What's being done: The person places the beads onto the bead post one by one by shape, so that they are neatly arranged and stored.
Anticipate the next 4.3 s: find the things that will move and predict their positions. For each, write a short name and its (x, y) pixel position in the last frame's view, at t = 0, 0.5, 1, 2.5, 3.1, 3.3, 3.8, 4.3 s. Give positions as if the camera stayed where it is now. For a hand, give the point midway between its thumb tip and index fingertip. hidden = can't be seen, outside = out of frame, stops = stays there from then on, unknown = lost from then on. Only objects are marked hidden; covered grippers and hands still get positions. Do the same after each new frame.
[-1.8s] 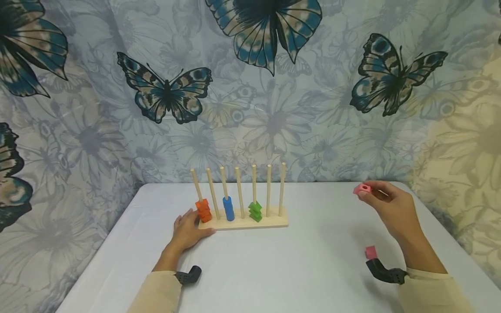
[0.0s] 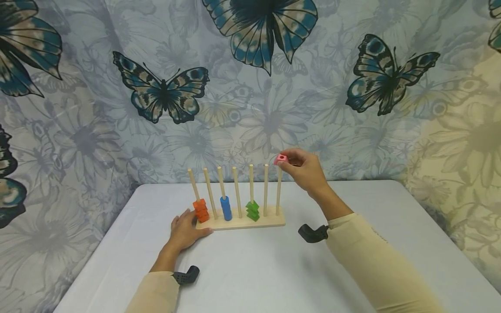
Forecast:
pink triangular bead: (280, 159) (280, 167) (279, 179) (276, 213) stops
right hand: (286, 159) (285, 167) (285, 179) (287, 204) (304, 195) (316, 194) (348, 204) (365, 221)

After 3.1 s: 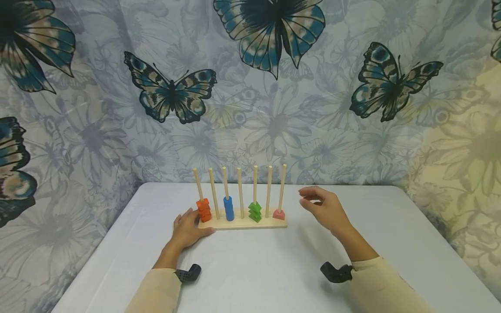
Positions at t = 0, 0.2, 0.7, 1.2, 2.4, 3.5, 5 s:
pink triangular bead: (369, 253) (369, 253) (369, 253) (369, 253) (364, 243) (337, 188) (286, 161)
right hand: (307, 197) (319, 197) (351, 207) (367, 225) (367, 246) (345, 190) (293, 162)

